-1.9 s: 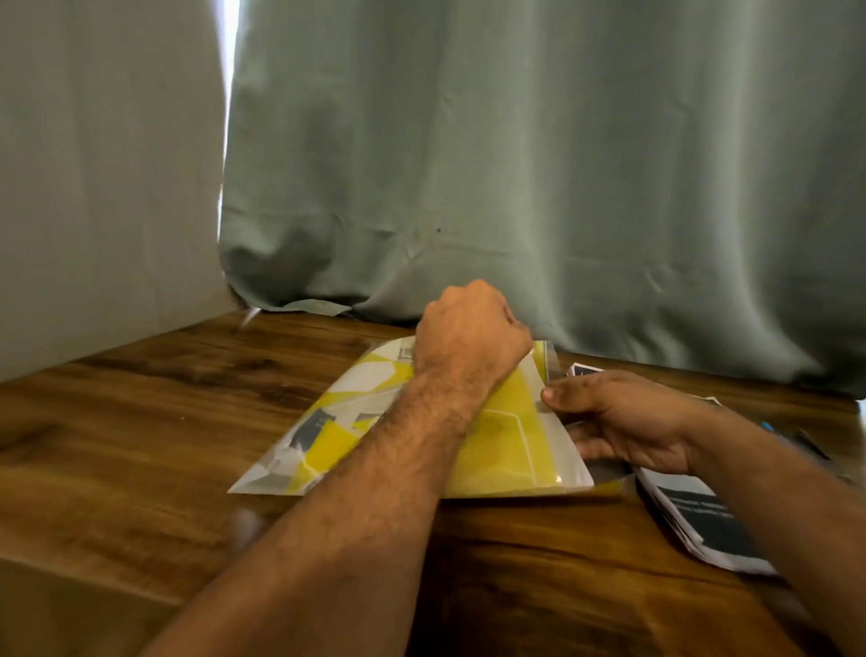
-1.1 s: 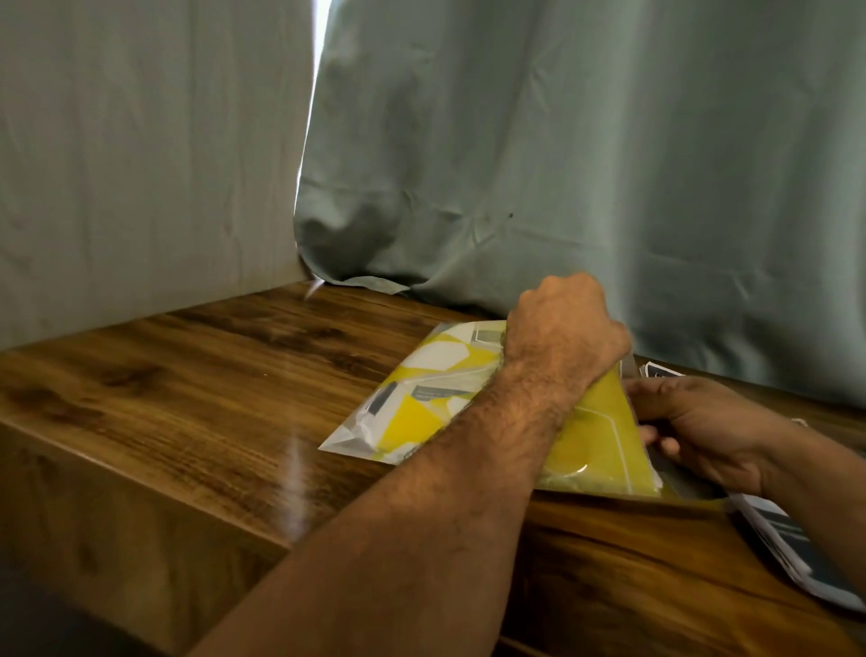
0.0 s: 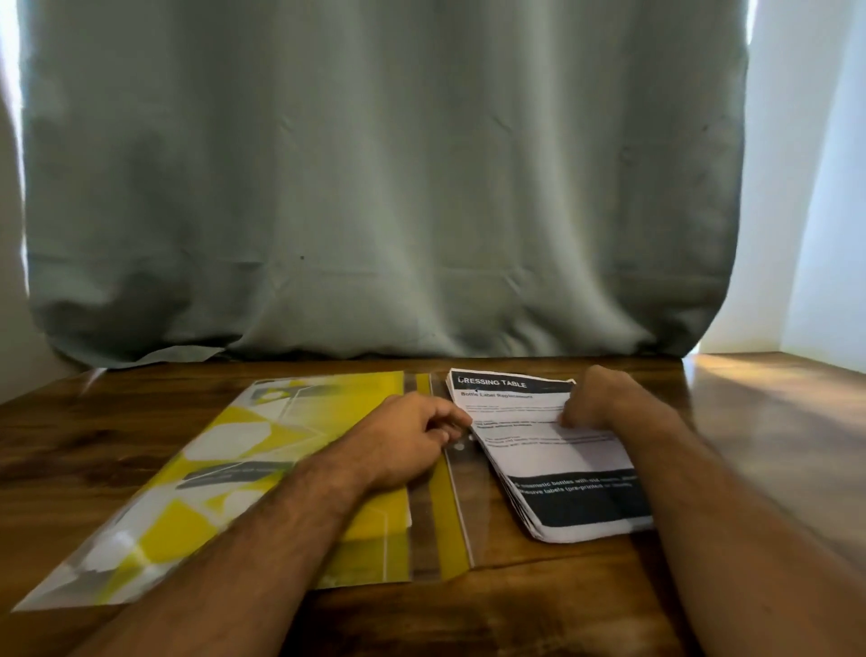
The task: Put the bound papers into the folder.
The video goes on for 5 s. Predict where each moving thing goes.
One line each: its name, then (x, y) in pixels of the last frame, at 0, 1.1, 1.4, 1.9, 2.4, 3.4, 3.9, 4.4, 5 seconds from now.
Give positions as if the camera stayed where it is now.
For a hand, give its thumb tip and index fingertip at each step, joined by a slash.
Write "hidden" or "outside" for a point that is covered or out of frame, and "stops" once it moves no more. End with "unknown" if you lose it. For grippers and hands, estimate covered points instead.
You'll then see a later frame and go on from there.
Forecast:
yellow patterned plastic folder: (291, 467) (291, 467) (291, 467) (271, 456) (291, 465) (334, 464) (319, 469) (306, 461) (321, 454)
bound black-and-white printed papers: (555, 447) (484, 419) (479, 359) (486, 383) (484, 420) (472, 445) (456, 443) (443, 409) (460, 419)
left hand: (444, 428)/(474, 417) (404, 389)/(401, 364) (367, 363)/(373, 359) (377, 385)/(361, 401) (374, 334)/(374, 351) (457, 434)/(395, 378) (450, 438)/(372, 382) (411, 398)/(399, 371) (394, 331)/(398, 317)
right hand: (553, 422)/(576, 407) (527, 411)/(523, 418) (531, 381)/(528, 386) (539, 388)/(539, 399) (521, 412)/(508, 411) (469, 390)/(460, 409) (465, 441)/(447, 434) (466, 411)/(445, 400) (426, 406)/(434, 414)

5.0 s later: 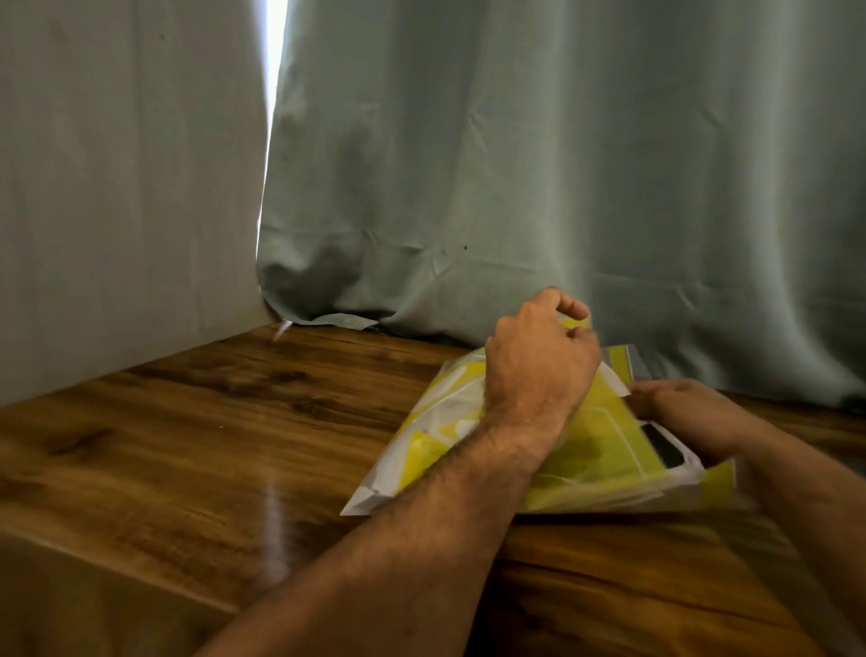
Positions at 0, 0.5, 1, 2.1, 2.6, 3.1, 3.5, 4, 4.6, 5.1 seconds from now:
yellow patterned plastic folder: (528, 433) (527, 447) (531, 452) (534, 464) (534, 462) (531, 462) (523, 466) (539, 461) (553, 411) (591, 360)
bound black-and-white printed papers: (636, 433) (570, 465) (576, 469) (526, 464) (526, 464) (526, 464) (526, 464) (526, 464) (555, 410) (584, 363)
left hand: (578, 329)/(583, 315) (600, 345)/(604, 338) (608, 363)/(615, 359) (628, 473)/(573, 421) (626, 469)/(575, 420) (556, 433)/(574, 417) (558, 436)/(575, 417) (497, 399)/(465, 383) (483, 337)/(483, 329) (500, 324)/(499, 308)
right hand: (592, 412)/(595, 422) (609, 446)/(608, 452) (607, 448)/(592, 464) (693, 476)/(712, 478) (637, 425)/(607, 426) (605, 436)/(576, 424) (590, 434)/(583, 426) (637, 428)/(637, 425) (672, 414)/(678, 430) (708, 438)/(683, 412)

